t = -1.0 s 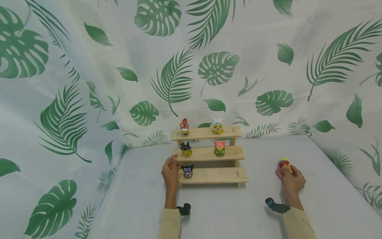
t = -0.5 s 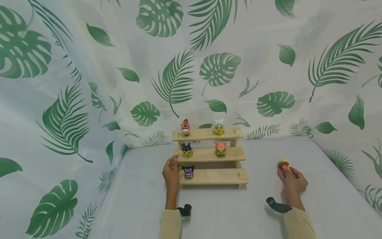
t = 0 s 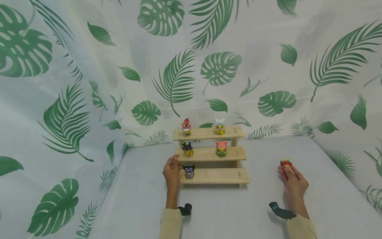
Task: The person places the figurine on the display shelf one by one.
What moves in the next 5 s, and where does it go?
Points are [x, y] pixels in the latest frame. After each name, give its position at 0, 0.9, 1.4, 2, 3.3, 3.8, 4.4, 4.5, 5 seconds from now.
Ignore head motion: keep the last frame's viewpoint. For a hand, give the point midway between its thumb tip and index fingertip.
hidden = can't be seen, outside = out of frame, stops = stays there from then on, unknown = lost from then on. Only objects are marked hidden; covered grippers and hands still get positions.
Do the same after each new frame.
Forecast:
red and yellow-green alien figurine: [286, 165] [285, 165] [279, 167] [262, 167] [225, 169] stops
right hand: [294, 164] [291, 165] [287, 165] [269, 164] [230, 169] [228, 170] [228, 171] [229, 171] [231, 172]

